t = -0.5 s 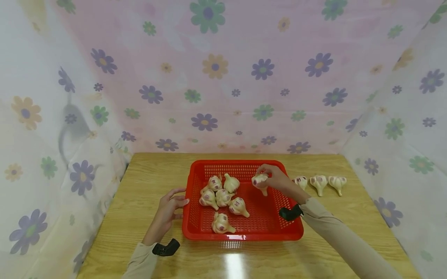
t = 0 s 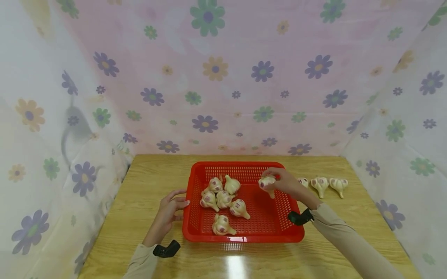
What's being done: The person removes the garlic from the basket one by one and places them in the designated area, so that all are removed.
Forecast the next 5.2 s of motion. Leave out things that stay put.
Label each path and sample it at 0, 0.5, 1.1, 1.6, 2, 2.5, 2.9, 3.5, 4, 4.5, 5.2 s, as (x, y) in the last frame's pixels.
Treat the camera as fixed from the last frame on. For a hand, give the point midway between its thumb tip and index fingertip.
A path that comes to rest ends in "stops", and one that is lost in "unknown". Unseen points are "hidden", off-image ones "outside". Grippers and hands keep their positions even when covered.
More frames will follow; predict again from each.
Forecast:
garlic bulb: (267, 184) (273, 183) (282, 182) (290, 178) (298, 178) (309, 178) (315, 180) (328, 182) (339, 184) (347, 183) (356, 181)
right hand: (267, 183) (272, 182) (282, 179) (291, 173) (300, 173) (311, 174) (317, 174) (330, 176) (340, 178) (347, 179) (357, 177)

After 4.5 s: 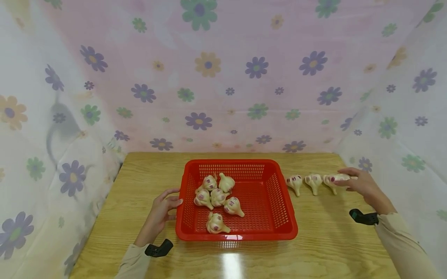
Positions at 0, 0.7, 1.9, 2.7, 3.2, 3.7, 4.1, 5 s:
garlic bulb: (340, 180) (349, 178) (351, 183) stops
right hand: (340, 176) (350, 174) (354, 179) (359, 181) (358, 178) (351, 170) (335, 163) (294, 165)

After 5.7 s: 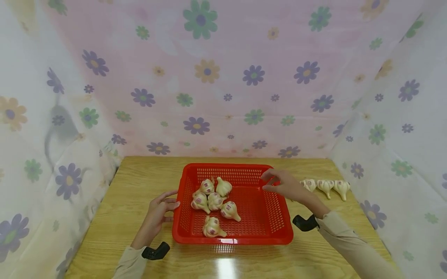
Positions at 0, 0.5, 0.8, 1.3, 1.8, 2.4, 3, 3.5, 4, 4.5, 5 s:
garlic bulb: (230, 210) (230, 210) (230, 210) (230, 210) (228, 212) (228, 212) (234, 207) (247, 196) (260, 190) (272, 188) (282, 187)
right hand: (266, 185) (252, 196) (245, 199) (235, 207) (229, 209) (229, 212) (234, 206) (247, 197) (262, 191) (274, 187) (286, 185)

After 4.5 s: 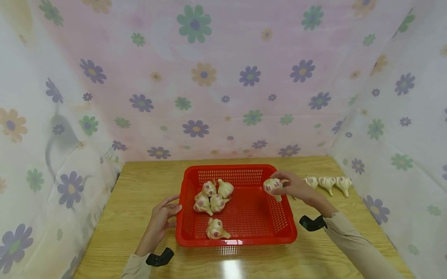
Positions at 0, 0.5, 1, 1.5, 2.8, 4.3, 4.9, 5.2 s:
garlic bulb: (273, 188) (284, 186) (292, 188) (297, 195) (300, 212) stops
right hand: (275, 186) (287, 183) (295, 187) (301, 192) (302, 208) (304, 203) (296, 195) (291, 189)

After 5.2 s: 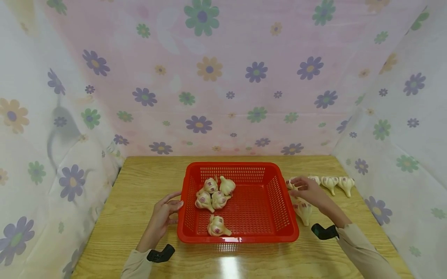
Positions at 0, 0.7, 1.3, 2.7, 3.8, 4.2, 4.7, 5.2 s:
garlic bulb: (219, 200) (219, 200) (219, 200) (219, 206) (226, 208) (228, 214) (230, 222) (233, 217)
right hand: (294, 189) (265, 180) (247, 185) (220, 208) (229, 206) (226, 205) (227, 215) (231, 211)

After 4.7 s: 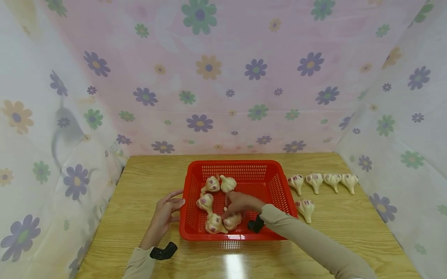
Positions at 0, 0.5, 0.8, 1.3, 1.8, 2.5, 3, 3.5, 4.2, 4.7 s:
garlic bulb: (232, 220) (235, 215) (238, 212) (244, 207) (253, 202) (271, 196) (284, 192) (295, 192) (308, 193) (315, 195)
right hand: (229, 213) (233, 210) (235, 206) (241, 199) (250, 194) (269, 186) (283, 183) (294, 182) (308, 182) (316, 184)

